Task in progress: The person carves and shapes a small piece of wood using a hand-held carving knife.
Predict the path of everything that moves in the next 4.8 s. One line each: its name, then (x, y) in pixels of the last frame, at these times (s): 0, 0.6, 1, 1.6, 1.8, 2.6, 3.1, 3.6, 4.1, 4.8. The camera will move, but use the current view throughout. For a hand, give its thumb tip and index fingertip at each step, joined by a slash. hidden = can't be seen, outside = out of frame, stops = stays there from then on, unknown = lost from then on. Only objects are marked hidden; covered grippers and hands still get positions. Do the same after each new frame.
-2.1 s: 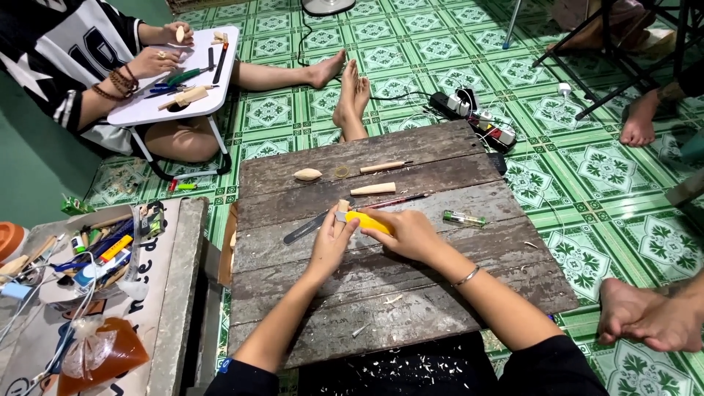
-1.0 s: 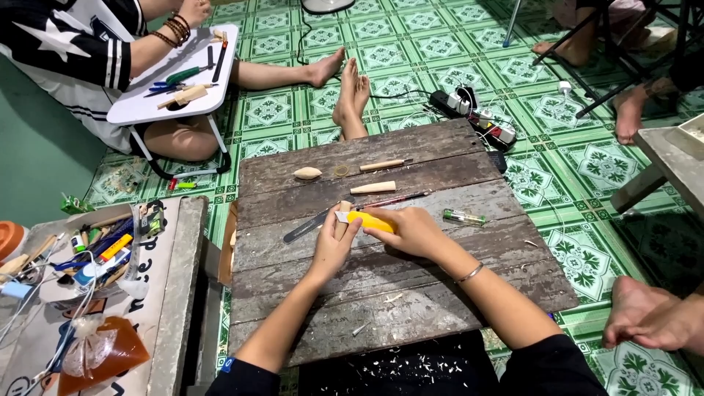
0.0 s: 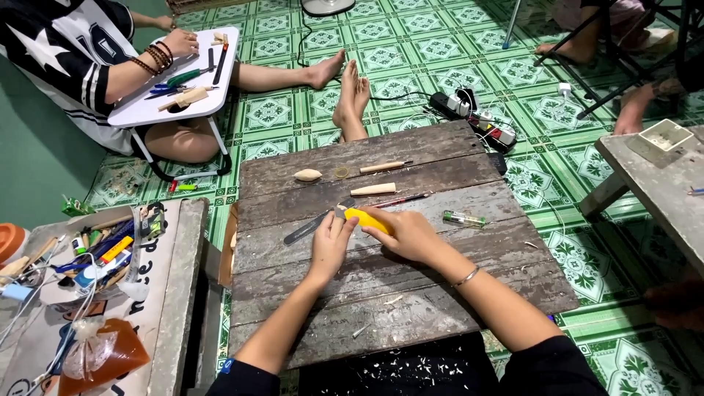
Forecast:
left hand: (355, 218)/(352, 220) (363, 222)/(353, 217) (357, 214)/(350, 218) (361, 218)/(350, 209) (358, 213)/(348, 211) (362, 220)/(346, 209) (362, 222)/(352, 215) (362, 222)/(349, 237) stops

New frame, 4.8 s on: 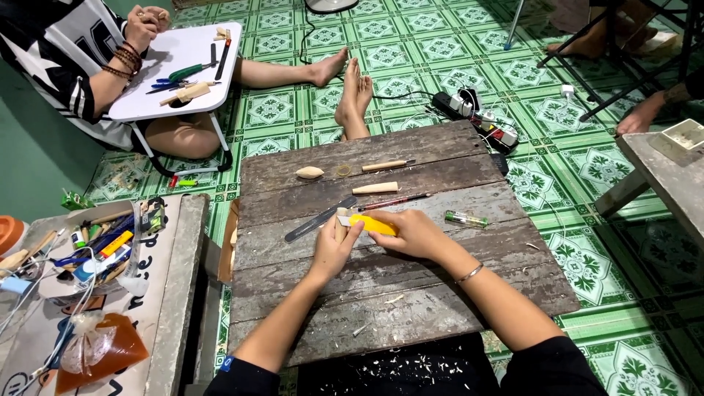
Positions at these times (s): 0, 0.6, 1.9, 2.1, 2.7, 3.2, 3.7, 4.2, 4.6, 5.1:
yellow-handled carving knife: (371, 224) (365, 221) (365, 217) (366, 216) (413, 176) (370, 213) (370, 211) (371, 213) (364, 216) (371, 208)
pale wooden dowel: (341, 219) (336, 223) (350, 193) (351, 192) (352, 195) (352, 190) (353, 190) (353, 192) (346, 195) (347, 198)
left hand: (368, 222)/(355, 233) (359, 218)/(349, 237) (334, 206)/(340, 194) (335, 207)/(341, 195) (338, 207)/(345, 193) (339, 208)/(345, 191) (340, 209)/(345, 191) (339, 211)/(345, 194) (335, 215)/(340, 197) (335, 218)/(342, 204)
right hand: (375, 235)/(368, 216) (367, 231)/(363, 211) (365, 227)/(355, 205) (367, 225)/(356, 205) (404, 182)/(404, 156) (371, 224)/(360, 203) (373, 220)/(361, 201) (375, 223)/(362, 204) (371, 225)/(361, 203) (378, 217)/(371, 198)

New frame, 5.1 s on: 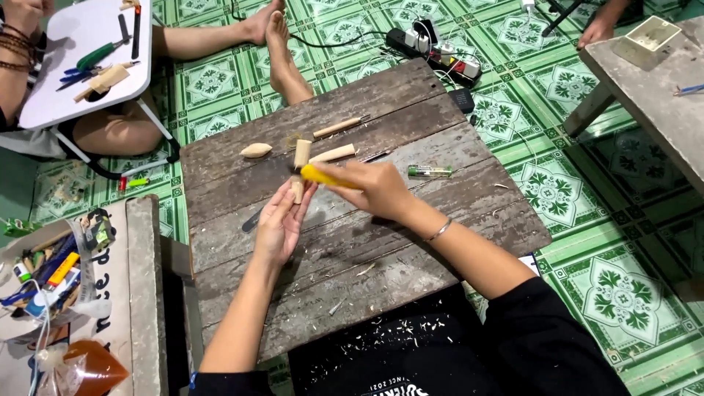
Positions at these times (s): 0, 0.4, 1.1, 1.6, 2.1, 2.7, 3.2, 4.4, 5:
yellow-handled carving knife: (323, 177) (354, 219) stops
pale wooden dowel: (299, 169) (276, 186) (279, 193) (282, 193) (287, 194) (277, 195) stops
left hand: (290, 194)/(295, 177) (286, 196)/(281, 172) (286, 200)/(284, 184) (290, 201)/(289, 186) (294, 203)/(294, 187) (290, 203)/(284, 180) stops
right hand: (329, 186)/(316, 168) (362, 230)/(352, 207) (532, 284)/(540, 274) (515, 299)/(536, 278) (530, 281)/(538, 279) (519, 294)/(536, 281) (515, 298)/(537, 276) (519, 280)/(534, 279) (523, 276)/(532, 280)

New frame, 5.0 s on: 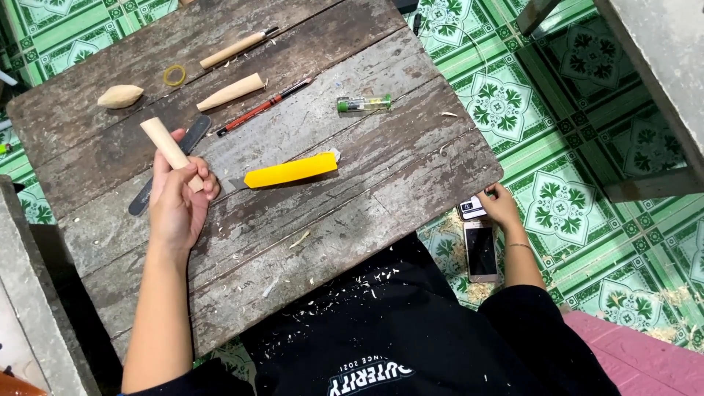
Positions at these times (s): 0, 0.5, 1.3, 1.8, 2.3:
right hand: (474, 193)/(483, 195) (489, 184)/(487, 188) (485, 190)/(484, 194) (482, 193)/(483, 196) (483, 187)/(484, 190)

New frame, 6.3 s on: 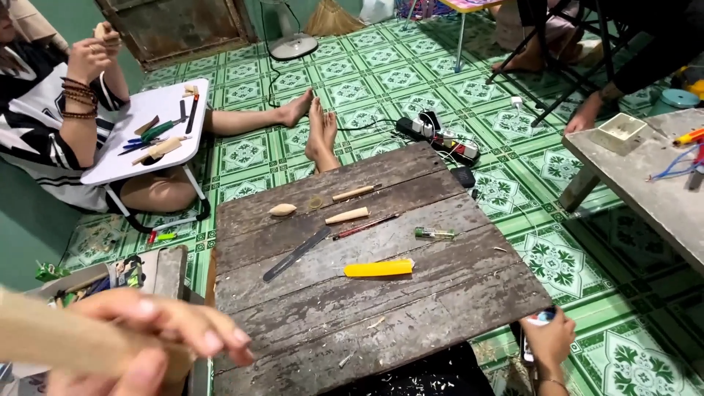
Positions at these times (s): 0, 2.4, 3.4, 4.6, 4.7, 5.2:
pale wooden dowel: (83, 343) (353, 375) (211, 366) stops
black smartphone with lit screen: (536, 330) (450, 395) (527, 297) (520, 307) stops
left hand: (168, 361)/(156, 308) outside/(371, 381) (185, 375)/(218, 355) (209, 362)/(221, 358) stops
right hand: (514, 316)/(556, 309) outside/(443, 388) (554, 289)/(538, 298) (525, 328)/(540, 321) (525, 333)/(541, 321) (524, 327)/(542, 321)

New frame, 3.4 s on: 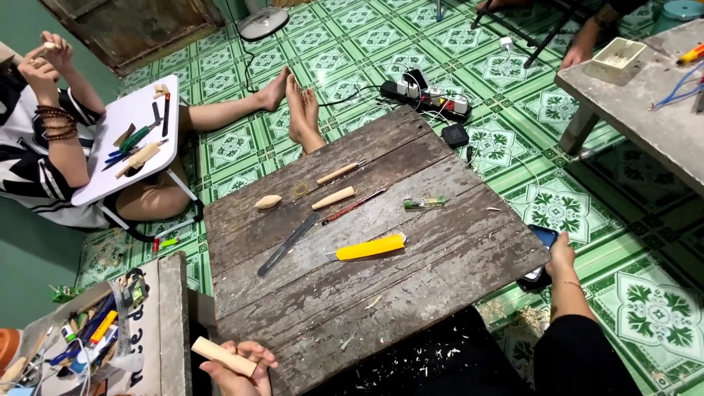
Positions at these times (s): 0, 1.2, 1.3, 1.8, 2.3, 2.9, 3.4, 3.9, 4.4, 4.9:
black smartphone with lit screen: (540, 241) (532, 254) stops
left hand: (199, 371)/(230, 346) (217, 356)/(228, 351) stops
right hand: (569, 229)/(552, 240) (540, 273)/(555, 264) (539, 279)/(555, 264) (538, 273)/(556, 264) (536, 275)/(554, 266) (538, 276)/(554, 267) (533, 276)/(553, 265) (541, 273)/(553, 267) stops

